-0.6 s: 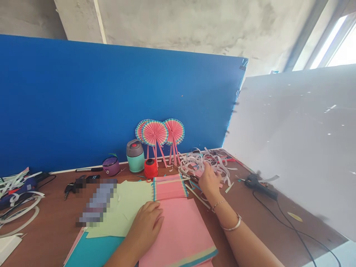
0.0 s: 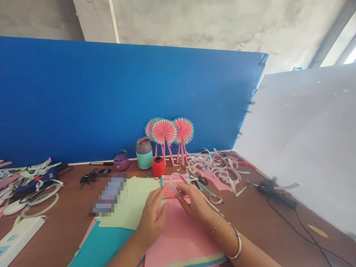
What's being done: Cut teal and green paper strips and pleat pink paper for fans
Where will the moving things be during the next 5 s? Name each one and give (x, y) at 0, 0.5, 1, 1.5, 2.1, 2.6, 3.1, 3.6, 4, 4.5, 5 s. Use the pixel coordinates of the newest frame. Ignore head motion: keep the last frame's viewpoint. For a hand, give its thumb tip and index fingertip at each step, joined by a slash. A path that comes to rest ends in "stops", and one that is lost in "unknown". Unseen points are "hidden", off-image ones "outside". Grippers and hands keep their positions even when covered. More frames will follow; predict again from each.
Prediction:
white double-sided tape strip: (176, 176) (175, 178) (172, 197) (168, 187) (175, 189) (173, 194) (173, 196) (173, 196) (172, 191) (171, 188) hidden
left hand: (166, 204)/(169, 186) (166, 203)/(170, 199) (161, 199)/(162, 202) (146, 187)/(147, 190) (156, 196)/(152, 201) (150, 203)/(147, 209) (148, 196)/(145, 201) (146, 198)/(142, 197) (144, 195)/(137, 193) (145, 196)/(139, 196) (134, 203)/(129, 205)
right hand: (180, 196)/(176, 187) (176, 198)/(172, 193) (171, 200)/(178, 200) (188, 186)/(191, 195) (195, 184)/(200, 191) (195, 188)/(196, 193) (195, 195)/(200, 199) (205, 191)/(212, 194) (202, 187)/(211, 192) (201, 178)/(206, 187) (213, 170)/(213, 179)

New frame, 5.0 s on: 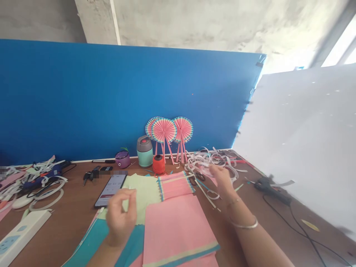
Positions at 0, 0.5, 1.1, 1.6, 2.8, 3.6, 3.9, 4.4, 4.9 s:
white double-sided tape strip: hidden hidden (153, 193) (166, 189) (171, 202) stops
left hand: (135, 197)/(130, 199) (140, 200)/(137, 199) (137, 191)/(134, 191) (143, 192)/(140, 189) (144, 208)/(147, 201) stops
right hand: (211, 168)/(211, 176) (182, 190)/(174, 181) (183, 195)/(175, 201) (189, 187)/(191, 192) (193, 198)/(192, 191) (195, 199)/(192, 193) stops

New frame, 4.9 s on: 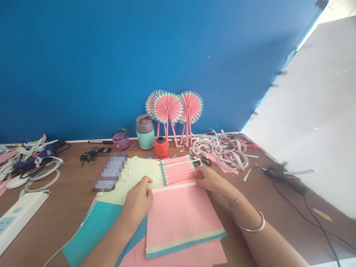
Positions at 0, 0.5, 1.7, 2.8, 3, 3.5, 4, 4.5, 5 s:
pink paper sheet with green and teal border: (181, 217) (181, 217) (181, 217) (181, 217) (181, 217) (181, 206) (179, 204) stops
white double-sided tape strip: (174, 187) (174, 187) (175, 186) (176, 186) (176, 187) (175, 178) (174, 177) stops
left hand: (145, 192)/(151, 184) (145, 192)/(151, 184) (147, 192)/(153, 186) (147, 192)/(151, 189) (148, 191)/(152, 188) (149, 184)/(150, 177) (149, 182)/(147, 169) (153, 178)/(151, 172) (151, 177)/(148, 167)
right hand: (201, 184)/(197, 179) (203, 183)/(197, 179) (205, 183)/(198, 178) (202, 181)/(207, 185) (202, 186)/(205, 186) (200, 173)/(202, 172) (196, 177)/(200, 180) stops

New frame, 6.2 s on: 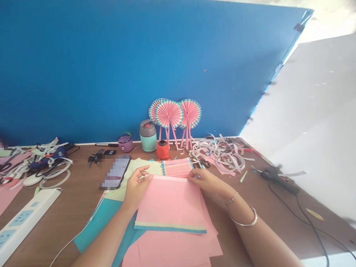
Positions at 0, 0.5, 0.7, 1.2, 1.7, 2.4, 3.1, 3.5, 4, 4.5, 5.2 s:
pink paper sheet with green and teal border: (171, 202) (174, 195) (174, 192) (177, 192) (178, 198) (181, 197) (181, 197) (182, 197) (178, 195) stops
white double-sided tape strip: (170, 178) (172, 172) (171, 169) (175, 169) (181, 174) (181, 171) (181, 171) (182, 171) (183, 173) stops
left hand: (153, 175)/(149, 168) (150, 172)/(147, 168) (155, 176)/(155, 176) (155, 174)/(158, 175) (159, 177)/(160, 181) (157, 179)/(159, 183) (158, 179)/(160, 182) (158, 179)/(161, 182) (159, 178)/(159, 180) stops
right hand: (191, 178)/(190, 183) (195, 169)/(200, 174) (196, 166)/(201, 172) (199, 161)/(199, 164) (164, 175)/(161, 177) (162, 177)/(158, 180) (162, 177)/(158, 180) (162, 177)/(158, 179) (164, 174)/(161, 177) stops

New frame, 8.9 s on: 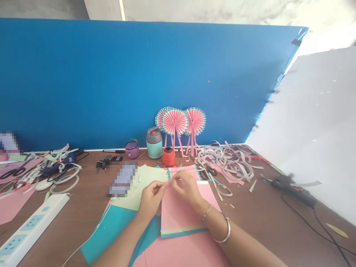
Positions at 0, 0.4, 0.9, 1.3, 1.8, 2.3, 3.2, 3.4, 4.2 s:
pink paper sheet with green and teal border: (188, 208) (181, 194) (193, 218) (189, 229) (188, 225) (194, 225) (192, 227) stops
white double-sided tape strip: (195, 182) (221, 159) hidden hidden hidden hidden hidden hidden hidden
teal paper strip: hidden hidden hidden hidden (177, 170) (178, 172) (174, 189) (175, 190) (176, 198)
left hand: (166, 187)/(166, 189) (156, 181)/(154, 184) (163, 196)/(161, 200) (162, 199)/(162, 202) (160, 204)/(167, 207) (166, 212)/(172, 206) (164, 189)/(166, 196) (161, 191)/(161, 196) (158, 198)/(159, 202)
right hand: (175, 180)/(173, 183) (243, 153)/(245, 154) (215, 164)/(209, 158) (200, 171)/(195, 171) (184, 172)/(182, 174) (185, 173)/(182, 175) (181, 187)/(177, 188) (186, 188)/(181, 189) (193, 196)/(190, 199)

